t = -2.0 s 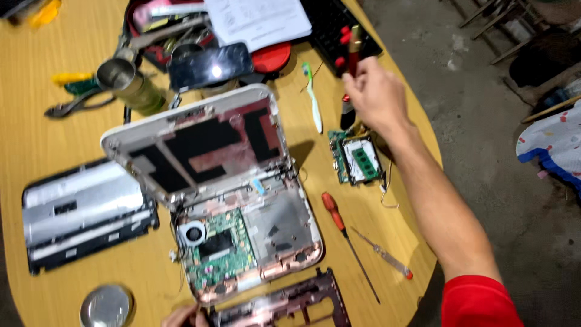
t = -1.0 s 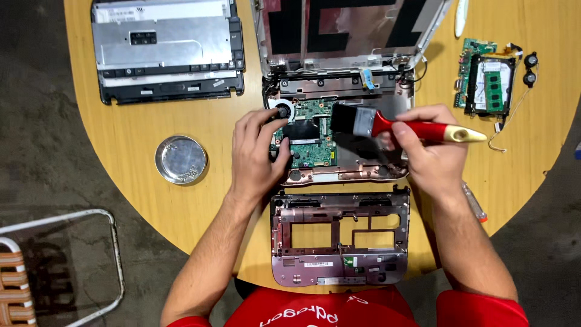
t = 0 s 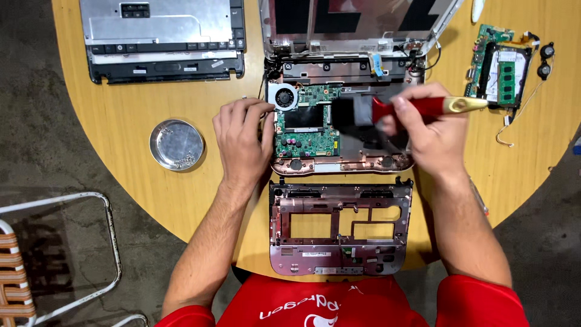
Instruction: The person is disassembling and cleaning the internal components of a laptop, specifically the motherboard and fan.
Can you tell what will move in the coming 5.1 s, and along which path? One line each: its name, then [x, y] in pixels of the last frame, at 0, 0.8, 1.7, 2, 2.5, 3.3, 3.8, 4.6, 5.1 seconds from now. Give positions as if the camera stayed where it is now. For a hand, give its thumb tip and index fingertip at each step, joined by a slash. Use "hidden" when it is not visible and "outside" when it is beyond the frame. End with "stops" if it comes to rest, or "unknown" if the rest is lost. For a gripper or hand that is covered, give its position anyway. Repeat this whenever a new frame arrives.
red-handled paintbrush: [407, 108] [340, 113] [327, 75] [318, 76] [324, 72] [323, 78] [396, 91] [386, 121] [396, 120]
left hand: [271, 115]/[272, 109] [257, 113]/[269, 104] [266, 111]/[268, 104] stops
right hand: [396, 100]/[395, 101] [329, 114]/[327, 113] [320, 61]/[318, 79] [308, 72]/[314, 87] [316, 72]/[312, 86] [311, 77]/[306, 91] [395, 75]/[389, 80] [387, 107]/[379, 116] [398, 103]/[384, 110]

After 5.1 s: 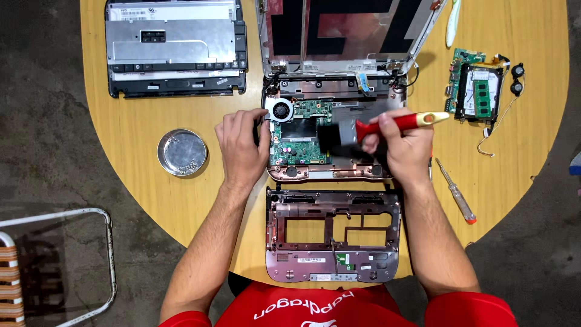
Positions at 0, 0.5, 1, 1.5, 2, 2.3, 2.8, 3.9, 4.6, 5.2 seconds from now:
red-handled paintbrush: [381, 129] [386, 127] [391, 113] [383, 119] [374, 131] [378, 126] [381, 130] [377, 137] [381, 127] [388, 128]
left hand: [266, 123]/[266, 113] [270, 127]/[260, 104] [269, 132]/[266, 111] stops
right hand: [383, 114]/[371, 121] [387, 113]/[376, 120] [397, 102]/[385, 106] [382, 109]/[372, 113] [373, 119]/[367, 127] [375, 115]/[367, 122] [377, 119]/[370, 125] [374, 124]/[367, 135] [377, 115]/[368, 123] [387, 112]/[378, 124]

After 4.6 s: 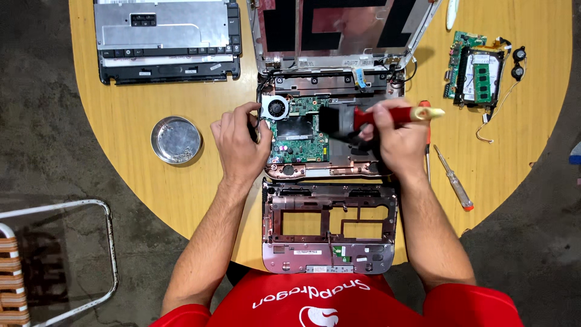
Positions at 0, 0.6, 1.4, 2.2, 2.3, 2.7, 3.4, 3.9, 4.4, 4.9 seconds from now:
red-handled paintbrush: [379, 117] [387, 118] [383, 114] [354, 101] [354, 102] [354, 101] [389, 119] [384, 114] [388, 113] [428, 97]
left hand: [262, 125]/[258, 107] [261, 125]/[258, 107] [260, 126]/[257, 106] [263, 127]/[261, 110] [263, 128]/[261, 111] [263, 129]/[260, 111] [264, 127]/[261, 109] [264, 128]/[261, 109] [264, 128]/[261, 109] [299, 132]/[310, 117]
right hand: [375, 105]/[365, 113] [386, 102]/[376, 114] [385, 101]/[376, 107] [330, 128]/[335, 124] [331, 128]/[335, 124] [324, 127]/[332, 122] [402, 96]/[378, 113] [392, 95]/[373, 107] [399, 93]/[377, 107] [459, 101]/[426, 85]

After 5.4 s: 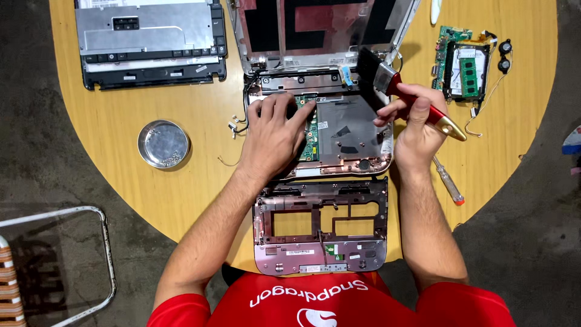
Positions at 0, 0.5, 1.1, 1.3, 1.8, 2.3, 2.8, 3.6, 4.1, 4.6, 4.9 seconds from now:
red-handled paintbrush: [408, 94] [407, 96] [406, 96] [406, 96] [404, 98] [400, 100] [400, 101] [395, 102] [395, 104] [310, 88] [326, 121]
left hand: [300, 122]/[311, 103] [296, 126]/[310, 105] [297, 123]/[310, 106] [296, 123]/[309, 106] [295, 123]/[309, 105] [296, 124]/[310, 107] [294, 121]/[311, 106] [301, 116]/[313, 105] [307, 118]/[313, 104] [250, 101]/[251, 80] [267, 112]/[278, 87]
right hand: [427, 99]/[402, 86] [424, 98]/[400, 87] [423, 100]/[396, 90] [423, 99]/[396, 90] [421, 99]/[394, 91] [408, 96]/[391, 87] [408, 97]/[390, 88] [403, 98]/[385, 90] [408, 98]/[385, 92] [299, 94]/[289, 87] [329, 140]/[317, 115]

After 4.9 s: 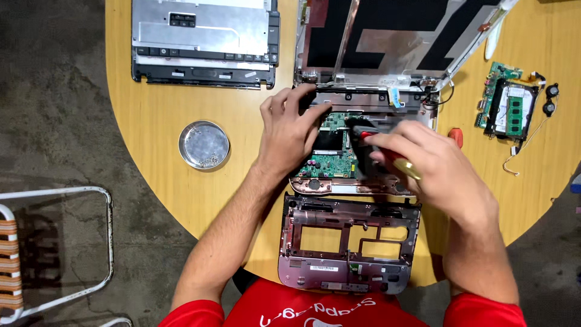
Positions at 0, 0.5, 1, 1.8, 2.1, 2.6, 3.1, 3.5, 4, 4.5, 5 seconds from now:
red-handled paintbrush: [379, 145] [358, 153] [359, 149] [387, 133] [415, 126] [400, 124] [388, 126] [395, 126] [392, 133] [384, 135] [412, 122]
left hand: [311, 125]/[329, 103] [318, 115]/[317, 111] stops
right hand: [379, 165]/[371, 138] [354, 170]/[350, 156] [351, 165]/[350, 148] [381, 135]/[372, 124] [409, 118]/[401, 117] [392, 126]/[381, 121] [384, 121]/[378, 123] [391, 120]/[383, 122] [390, 126]/[378, 128] [379, 122]/[374, 126] [408, 108]/[397, 120]

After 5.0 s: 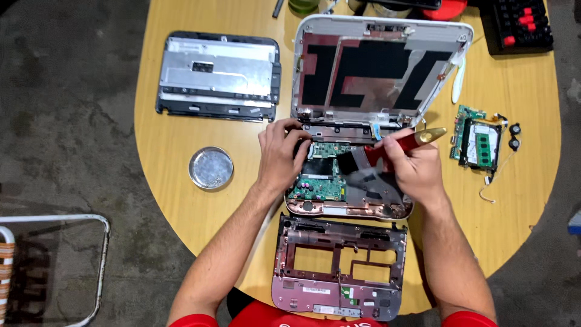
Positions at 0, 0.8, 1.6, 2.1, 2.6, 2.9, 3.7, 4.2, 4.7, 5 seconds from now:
red-handled paintbrush: [390, 150] [383, 158] [377, 148] [372, 151] [357, 150] [367, 154] [345, 177] [324, 235] [323, 232] [333, 216]
right hand: [386, 138]/[378, 148] [380, 142]/[373, 154] [366, 141]/[362, 150] [365, 140]/[359, 149] [353, 144]/[346, 148] [360, 144]/[355, 154] [337, 178]/[333, 175] [315, 247]/[317, 230] [311, 243]/[315, 226] [325, 229]/[328, 215]

